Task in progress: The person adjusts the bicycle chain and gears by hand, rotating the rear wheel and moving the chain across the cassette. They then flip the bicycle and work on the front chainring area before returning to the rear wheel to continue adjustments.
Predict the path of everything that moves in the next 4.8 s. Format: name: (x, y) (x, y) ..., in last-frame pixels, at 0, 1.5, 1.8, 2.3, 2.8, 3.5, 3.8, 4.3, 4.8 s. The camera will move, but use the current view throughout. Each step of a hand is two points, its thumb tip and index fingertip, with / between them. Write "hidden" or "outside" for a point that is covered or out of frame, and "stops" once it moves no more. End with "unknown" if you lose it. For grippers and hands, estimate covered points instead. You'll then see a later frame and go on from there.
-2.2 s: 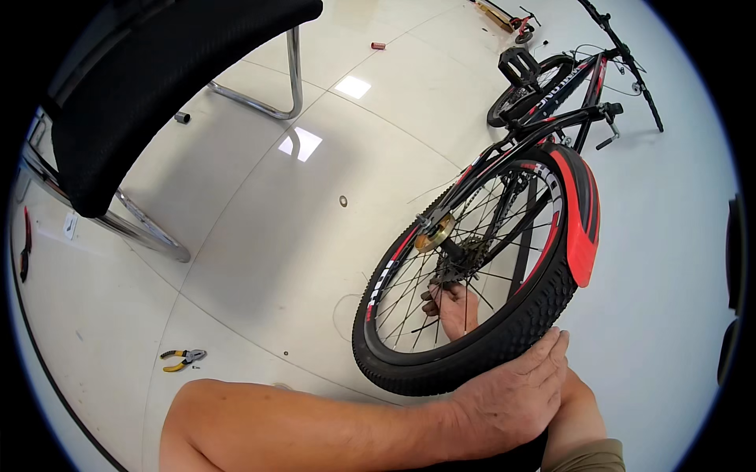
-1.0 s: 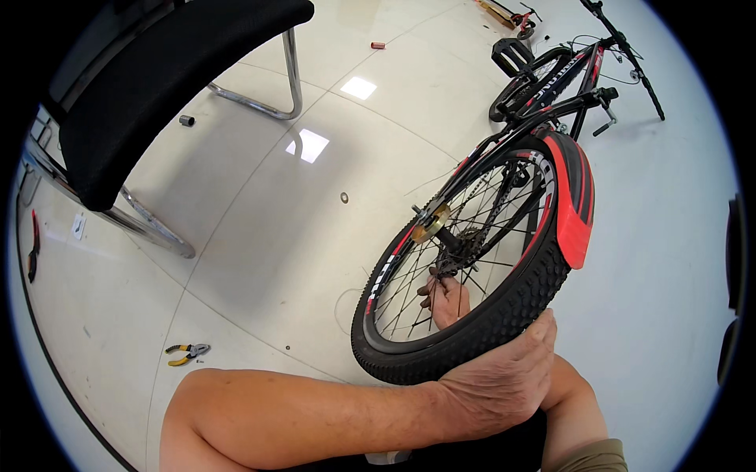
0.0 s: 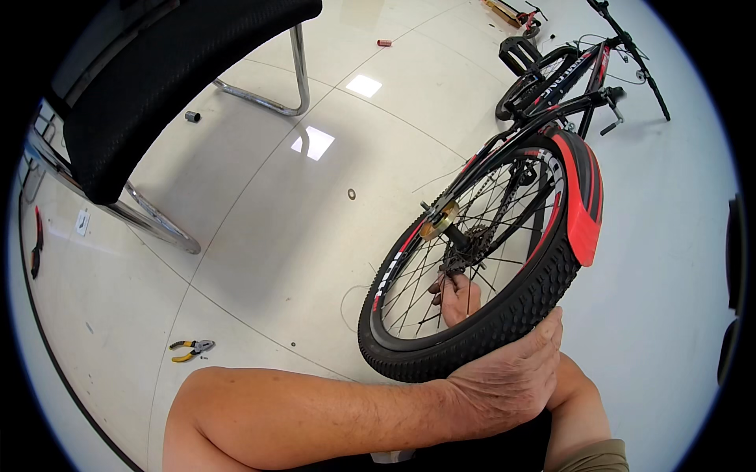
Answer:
bicycle rear wheel: (467, 254) (434, 218) (434, 218) (437, 229) (435, 237) (441, 248) (440, 248) (450, 254) (449, 246)
bicycle chain: (452, 268) (434, 262) (438, 261) (481, 236) (485, 233) (487, 230) (486, 225) (480, 236) (466, 244)
left hand: (532, 384)/(538, 350) (410, 238)/(411, 227) (424, 258)/(428, 244) (439, 299)/(435, 256) (457, 296)/(438, 261) (470, 296)/(446, 259) (465, 294)/(442, 270) (474, 296)/(454, 265) (459, 285)/(441, 275)
right hand: (443, 274)/(438, 277) (427, 272)/(418, 276) (434, 278)/(426, 279) (491, 248)/(479, 241) (478, 239)/(473, 246) (484, 240)/(478, 246) (484, 232)/(476, 241) (477, 251)/(473, 249) (452, 268)/(446, 266)

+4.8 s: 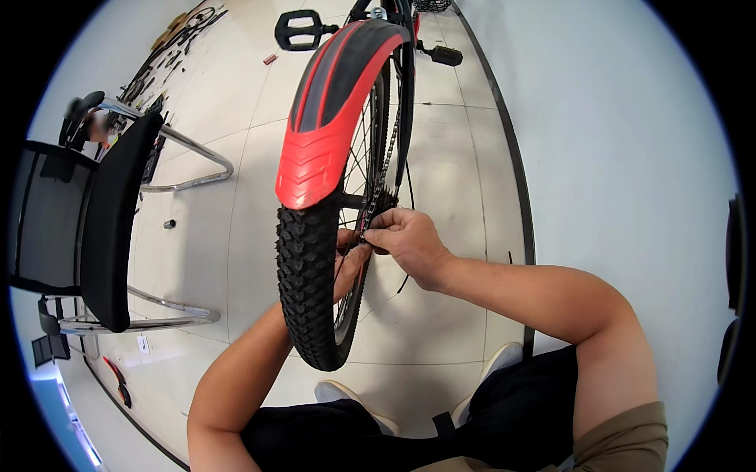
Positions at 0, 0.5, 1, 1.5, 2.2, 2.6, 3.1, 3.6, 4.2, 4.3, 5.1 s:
bicycle chain: (374, 198) (371, 196) (369, 188) (371, 190) (371, 192) (369, 194) (371, 194) (367, 214) stops
left hand: (372, 248)/(363, 244) (373, 256)/(363, 249) (371, 248)/(362, 248) (372, 250)/(362, 249) (373, 251)/(366, 250) (374, 248)/(369, 247) (375, 252)/(365, 251) (362, 254)/(351, 251) (358, 257)/(351, 243) (362, 254)/(354, 244) (358, 250)/(351, 241)
right hand: (369, 232)/(370, 230) (367, 231)/(370, 224) (367, 234)/(373, 209) (367, 233)/(377, 208) (367, 230)/(374, 225) (361, 231)/(367, 230) (365, 230)/(371, 234) (374, 259)/(372, 257) (370, 253)/(372, 259) (372, 252)/(375, 259) (373, 278)/(370, 261)

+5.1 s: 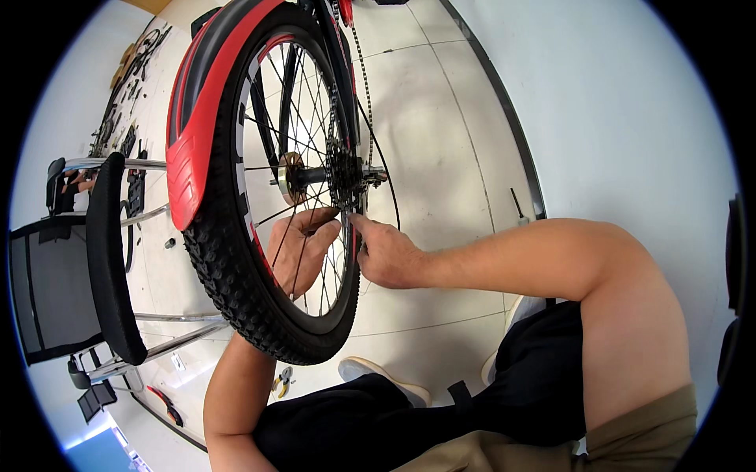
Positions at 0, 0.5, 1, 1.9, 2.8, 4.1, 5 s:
bicycle chain: (335, 183) (334, 184) (329, 184) (321, 182) stops
left hand: (332, 224)/(328, 215) (334, 224)/(330, 216) (335, 225)/(327, 214) (331, 225)/(326, 213) (331, 226)/(326, 207) (330, 225)/(326, 208) (405, 324)/(372, 289)
right hand: (363, 247)/(356, 230) (372, 232)/(368, 228) (372, 245)/(357, 210) (361, 259)/(354, 219) (355, 259)/(351, 225) (357, 262)/(357, 210) (373, 146)/(384, 152)

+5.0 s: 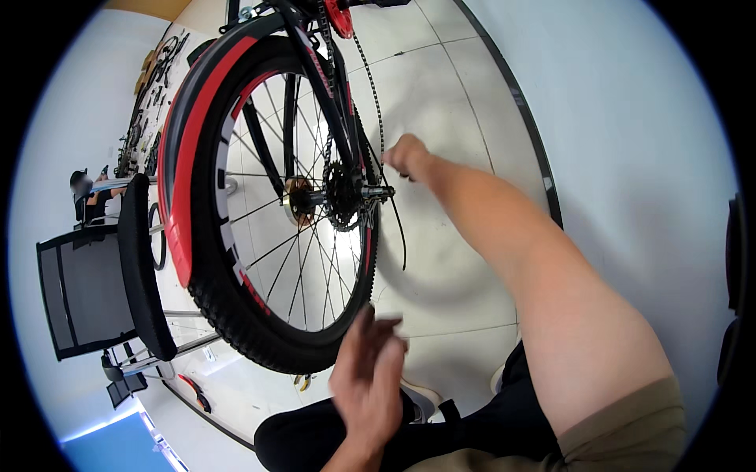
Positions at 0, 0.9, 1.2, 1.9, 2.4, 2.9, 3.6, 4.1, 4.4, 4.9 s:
bicycle chain: (330, 195) (315, 200) (319, 200) (322, 186) (327, 183) (324, 187) (321, 187) (315, 187) (316, 189) (320, 181)
left hand: (387, 350)/(363, 314) (348, 231)/(353, 230) (350, 237)/(353, 234) (356, 230)/(364, 228) (370, 226)/(379, 228) (369, 220)/(379, 223) (359, 232)/(362, 228) (356, 229)/(359, 224) (359, 232)/(361, 222) (348, 224)/(351, 217)
right hand: (383, 156)/(395, 162) (370, 176)/(370, 182) (370, 174)/(373, 180) (355, 104)/(359, 108) (335, 105)/(344, 119) (336, 109)/(344, 119) (343, 105)/(347, 118) (389, 149)/(393, 158) (371, 174)/(375, 181) (366, 179)/(368, 181)

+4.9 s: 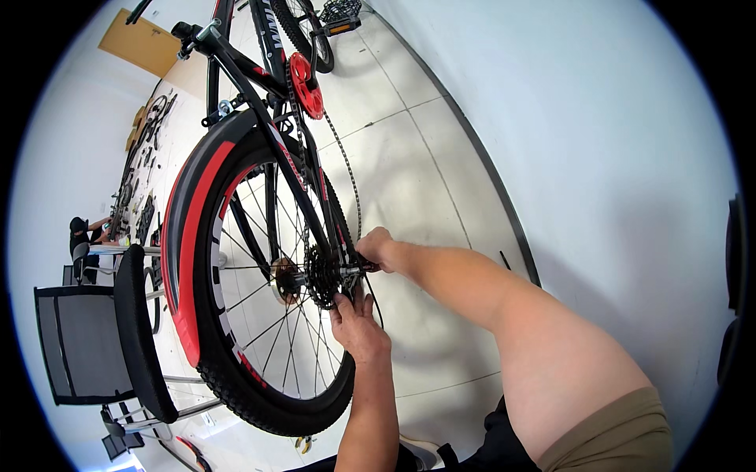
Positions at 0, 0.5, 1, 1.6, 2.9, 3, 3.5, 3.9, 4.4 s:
bicycle chain: (310, 254) (309, 256) (309, 257) (312, 258) (337, 254) (336, 254) (334, 257) (334, 257) (343, 264)
left hand: (337, 296)/(339, 288) (338, 296)/(341, 290) (339, 296)/(344, 288) (342, 294)/(346, 286) (371, 296)/(367, 290) (373, 295)/(368, 291) (359, 300)/(357, 289) (353, 297)/(353, 286) (352, 298)/(355, 293)
right hand: (351, 250)/(354, 251) (346, 225)/(347, 227) (345, 227)/(345, 230) (351, 230)/(351, 229) (360, 240)/(362, 250) (361, 240)/(362, 250) (362, 242)/(363, 254) (358, 242)/(357, 249) (360, 244)/(361, 248)

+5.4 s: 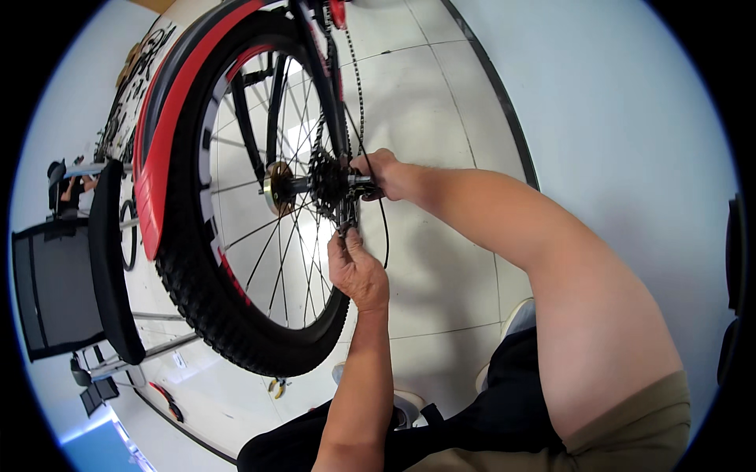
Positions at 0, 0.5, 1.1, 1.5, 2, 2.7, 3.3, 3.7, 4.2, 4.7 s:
bicycle rear wheel: (266, 194) (266, 194) (266, 194) (266, 194) (266, 194) (266, 194) (266, 194) (266, 194) (263, 194) (276, 173)
bicycle chain: (319, 183) (372, 139) (374, 150) (369, 145) (336, 169) (341, 174) (337, 190) (349, 154) stops
left hand: (349, 232)/(351, 229) (331, 216)/(332, 212) (317, 254)/(319, 252) (313, 248)/(318, 247) (304, 255)/(311, 256) (313, 253)/(313, 254) (340, 266)/(306, 253) (380, 269)/(333, 243) (381, 236)/(353, 202) (360, 386)/(342, 309)
right hand: (347, 170)/(350, 173) (358, 167)/(354, 170) (338, 160)/(340, 168) (340, 157)/(340, 165) (359, 149)/(361, 153) (357, 152)/(357, 155) stops

